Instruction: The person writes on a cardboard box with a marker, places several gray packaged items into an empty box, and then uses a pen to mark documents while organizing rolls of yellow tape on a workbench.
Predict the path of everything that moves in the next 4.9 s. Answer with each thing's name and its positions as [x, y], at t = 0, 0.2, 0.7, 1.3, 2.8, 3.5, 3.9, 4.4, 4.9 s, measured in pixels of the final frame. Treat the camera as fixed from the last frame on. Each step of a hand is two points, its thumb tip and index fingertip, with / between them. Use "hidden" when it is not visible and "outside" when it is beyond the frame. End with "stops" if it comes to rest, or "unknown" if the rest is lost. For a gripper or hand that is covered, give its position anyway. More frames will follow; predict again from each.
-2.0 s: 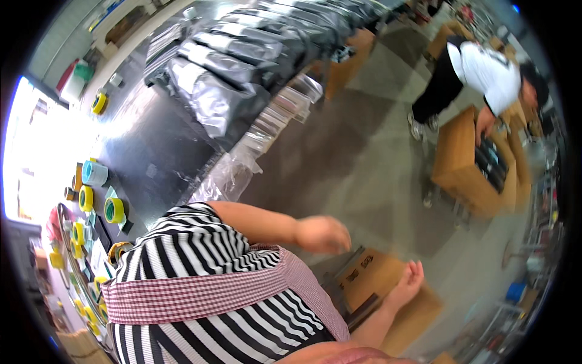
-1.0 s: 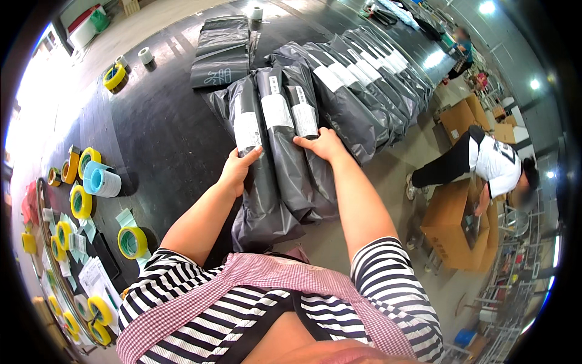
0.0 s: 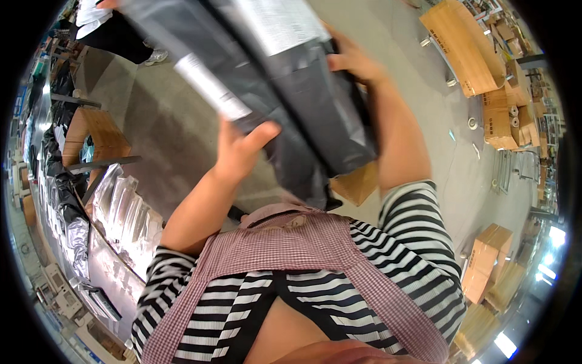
gray package with white label: [227, 96] [329, 92] [329, 131] [294, 111] [283, 115] [285, 109] [308, 94] [277, 121] [273, 107]
pair of gray packages with white labels: [305, 64] [363, 75] [353, 123] [321, 102] [326, 104] [329, 107] [319, 90] stops
left hand: [272, 128]/[258, 101] [349, 115]/[328, 99] [347, 141]/[336, 142] [316, 125]/[314, 124] [323, 120]/[317, 123] [324, 121]/[317, 120] [338, 131]/[311, 120] [328, 125]/[314, 117] [337, 130]/[337, 114]
right hand: [316, 71]/[303, 32] [377, 95]/[364, 72] [360, 130]/[358, 131] [326, 113]/[327, 103] [362, 116]/[362, 119] [349, 119]/[348, 113] [324, 121]/[316, 110] [280, 140]/[285, 124] [334, 100]/[331, 95]

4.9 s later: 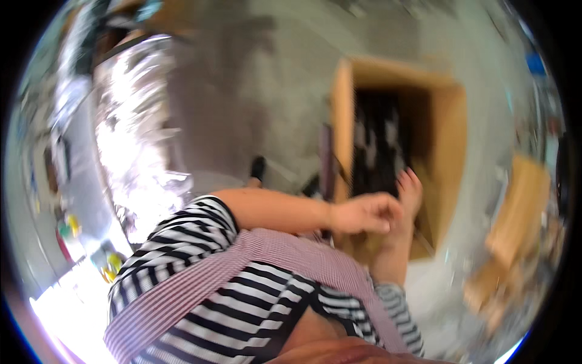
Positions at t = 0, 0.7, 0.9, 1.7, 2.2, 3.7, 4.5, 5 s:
bunch of four gray packages: hidden [106, 57] [106, 57] [109, 63] [108, 88] [397, 217] [389, 165] [389, 165]
cart with open cardboard box: [396, 155] [396, 155] [396, 155] [396, 155] [396, 155] [396, 155] [403, 181] [406, 187]
left hand: [384, 227]/[400, 213] [88, 108]/[90, 103] [94, 115]/[92, 112] [83, 103]/[85, 110] [83, 108]/[88, 119] [388, 247]/[367, 200] [318, 244]/[327, 231] [292, 214]/[303, 197]
right hand: [405, 178]/[407, 170] [117, 32]/[116, 25] [95, 27]/[95, 21] [92, 44]/[105, 28] [90, 71]/[96, 67] [430, 222]/[419, 222] [340, 231]/[353, 223] [323, 221]/[336, 212]

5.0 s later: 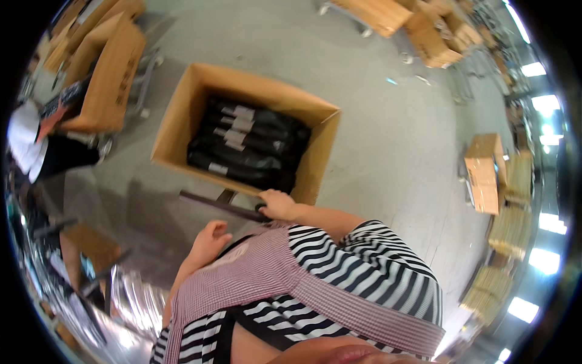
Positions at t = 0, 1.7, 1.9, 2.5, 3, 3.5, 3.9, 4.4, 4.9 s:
cart with open cardboard box: [247, 136] [225, 144] [225, 144] [245, 146] [244, 143] [235, 140] stops
left hand: [229, 237]/[224, 225] [220, 242]/[212, 229] [219, 243]/[211, 230] [218, 258]/[212, 247] [217, 254]/[211, 245] [185, 262]/[181, 254] [142, 272]/[139, 264] [116, 264]/[116, 259] [96, 289]/[96, 287]
right hand: [263, 211]/[261, 198] [253, 196]/[250, 187] [252, 196]/[248, 187] [252, 211]/[253, 202] [250, 214]/[251, 204] [195, 232]/[187, 227] [146, 253]/[143, 248] [113, 229]/[111, 226] [52, 257]/[50, 258]

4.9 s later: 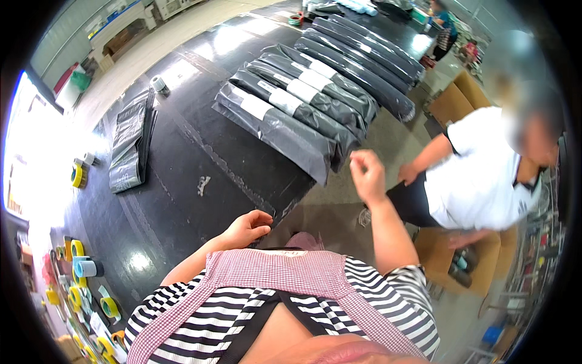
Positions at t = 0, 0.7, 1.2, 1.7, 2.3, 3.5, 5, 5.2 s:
bunch of five gray packages: [296, 105] [295, 113] [265, 170] [228, 215] [274, 222] outside stops
left hand: [268, 228]/[271, 219] [274, 122]/[271, 132] [241, 195]/[253, 193] [181, 232]/[214, 221] [215, 209]/[249, 212] outside [235, 307]/[246, 300] [208, 259]/[218, 249]
right hand: [352, 163]/[354, 157] [316, 83]/[330, 79] [300, 137]/[302, 135] [265, 188]/[254, 199] [319, 251]/[309, 240] outside [263, 361]/[271, 363] [267, 362]/outside

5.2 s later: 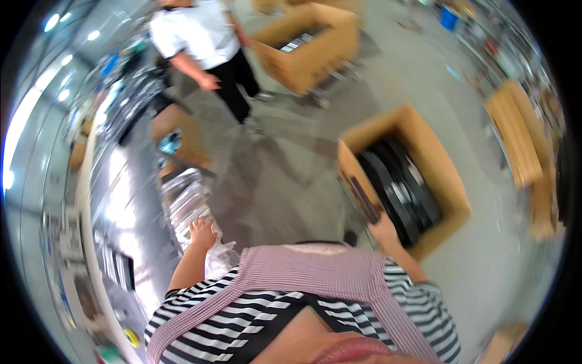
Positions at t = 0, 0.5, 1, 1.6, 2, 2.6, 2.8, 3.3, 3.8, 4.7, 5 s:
cart with open cardboard box: [403, 182] [399, 180] [399, 180] [399, 180] [399, 180] [399, 180] [399, 180] [399, 180] [407, 181] [427, 189] [444, 188]
left hand: [218, 234]/[213, 221] [207, 248]/[197, 236] [207, 248]/[199, 239] [208, 248]/[201, 240] [208, 247]/[202, 241] [207, 248]/[202, 242] [207, 248]/[202, 242] [206, 248]/[201, 243] [203, 249]/[198, 245] [202, 246]/[194, 241] [255, 242]/[249, 232]
right hand: [370, 223]/[380, 216] [377, 221]/[385, 217] [375, 221]/[385, 217] [376, 221]/[385, 216] [376, 222]/[386, 217] [376, 222]/[386, 218] [378, 222]/[386, 218] [379, 222]/[385, 219] [375, 220]/[384, 219] [407, 240]/[414, 238] [433, 245]/[439, 241]

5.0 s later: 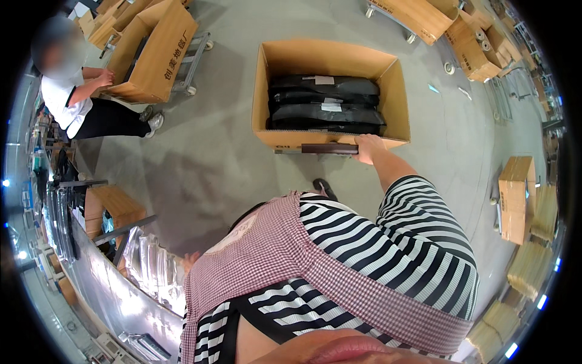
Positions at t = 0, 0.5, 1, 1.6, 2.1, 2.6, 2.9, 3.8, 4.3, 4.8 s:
cart with open cardboard box: [329, 96] [361, 82] [359, 80] [347, 65] [324, 55] hidden hidden hidden hidden hidden
left hand: [203, 256]/[195, 251] [270, 230]/[262, 225] [313, 257]/[303, 254] [336, 204]/[322, 203] [357, 261]/[350, 267] [287, 252]/[278, 252] [257, 282]/[249, 285] outside outside outside
right hand: [356, 155]/[361, 146] [403, 126]/[400, 123] [386, 130]/[387, 122] [358, 97]/[362, 92] [333, 65]/[333, 50] [283, 150]/[275, 148] [242, 175]/[236, 173] outside outside outside

